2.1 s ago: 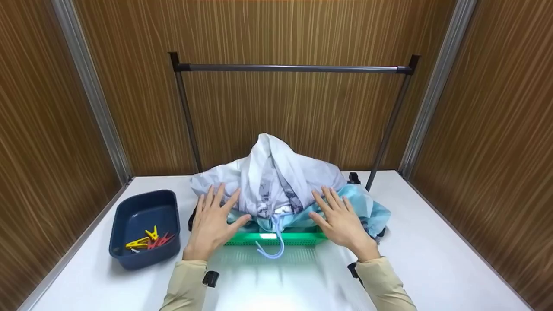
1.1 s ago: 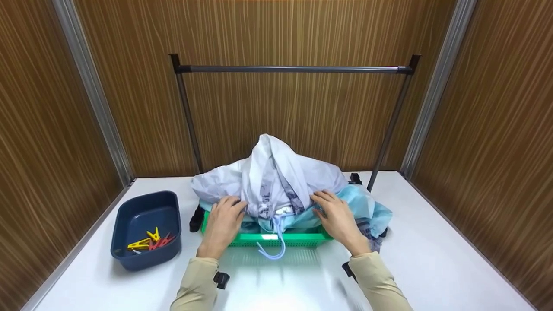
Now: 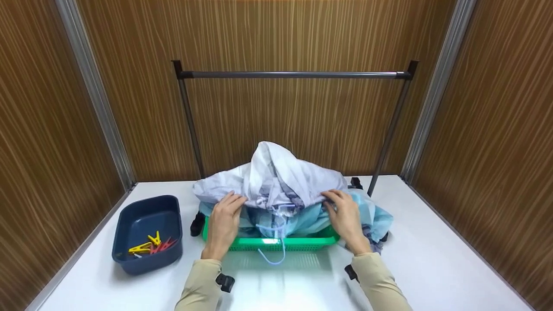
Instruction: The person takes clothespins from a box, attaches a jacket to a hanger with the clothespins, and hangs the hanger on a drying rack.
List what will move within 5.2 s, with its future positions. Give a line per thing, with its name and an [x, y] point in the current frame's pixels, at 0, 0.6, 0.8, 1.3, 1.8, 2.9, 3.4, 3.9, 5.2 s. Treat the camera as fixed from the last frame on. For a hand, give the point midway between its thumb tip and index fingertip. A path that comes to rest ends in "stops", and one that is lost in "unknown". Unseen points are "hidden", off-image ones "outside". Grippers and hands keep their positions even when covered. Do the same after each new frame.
lavender jacket on a hanger: [271, 183] [272, 178] [273, 176] [274, 173] [280, 167] [281, 167] [279, 171] stops
left hand: [251, 199] [253, 204] [258, 217] [258, 226] [260, 223] [251, 218] [209, 208] [184, 217] [170, 230]
right hand: [326, 196] [336, 189] [339, 187] [343, 184] [352, 179] stops

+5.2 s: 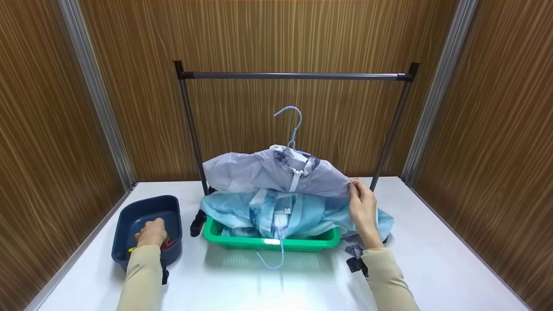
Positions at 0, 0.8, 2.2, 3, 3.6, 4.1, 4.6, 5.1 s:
lavender jacket on a hanger: [278, 174] [277, 174] [277, 175] [277, 174] [277, 174] [277, 175] [292, 178] [263, 175]
yellow clothespin: hidden [162, 218] [187, 180] [226, 172] [248, 160] [271, 156] [293, 154] [317, 156]
left hand: [169, 231] [170, 216] [196, 177] [231, 166] [248, 155] [276, 155] [296, 149] [319, 151]

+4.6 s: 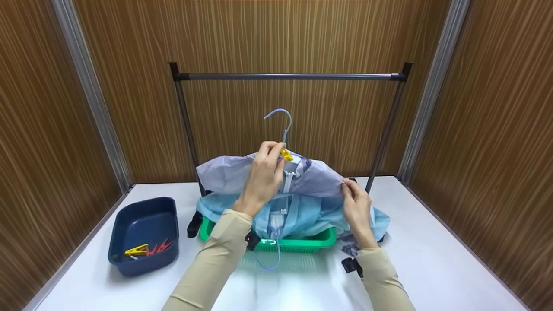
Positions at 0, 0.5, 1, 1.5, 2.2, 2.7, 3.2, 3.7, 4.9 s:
lavender jacket on a hanger: [287, 179] [258, 176] [263, 176] [265, 176] [261, 175] [258, 169] [275, 174] stops
yellow clothespin: [285, 155] [308, 156] [314, 164] [316, 162] stops
left hand: [290, 149] [313, 151] [317, 163] [322, 163] [313, 158] [295, 169] [269, 184] [248, 190] [207, 204]

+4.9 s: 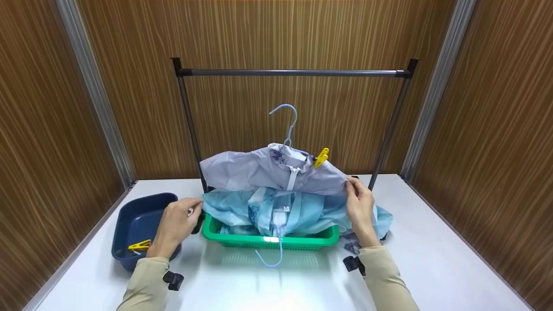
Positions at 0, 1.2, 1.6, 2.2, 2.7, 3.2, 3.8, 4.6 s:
red clothespin: hidden hidden [167, 239] [167, 224] [167, 212] [168, 193] [183, 177] [218, 163]
left hand: [208, 202] [172, 232] [168, 230] [173, 229] [176, 210] [177, 190] [186, 172] [219, 159]

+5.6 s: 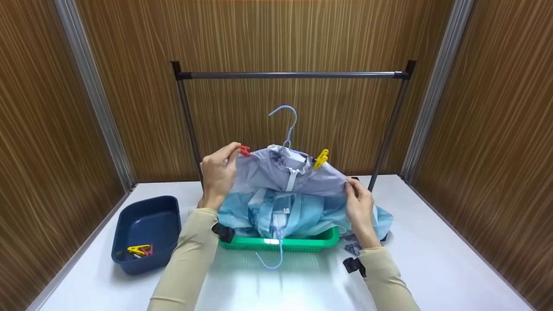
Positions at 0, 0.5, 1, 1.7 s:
yellow clothespin: [321, 159] [321, 159] [321, 159] [331, 151]
red clothespin: [244, 151] [250, 154] [250, 151] [261, 133]
left hand: [246, 146] [254, 147] [255, 145] [256, 223]

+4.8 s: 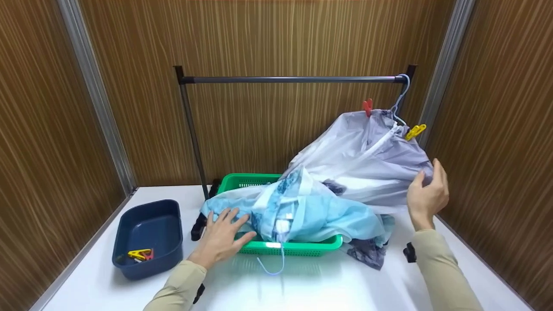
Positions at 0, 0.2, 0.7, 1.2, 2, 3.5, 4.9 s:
turquoise jacket on a hanger: [297, 213] [297, 213] [296, 213] [291, 212] [287, 204] stops
left hand: [258, 222] [252, 218] [247, 215] [248, 208] [245, 181] [195, 191] [153, 245]
right hand: [433, 161] [422, 160] [367, 181] [334, 204] [348, 182] [352, 184] [351, 187]

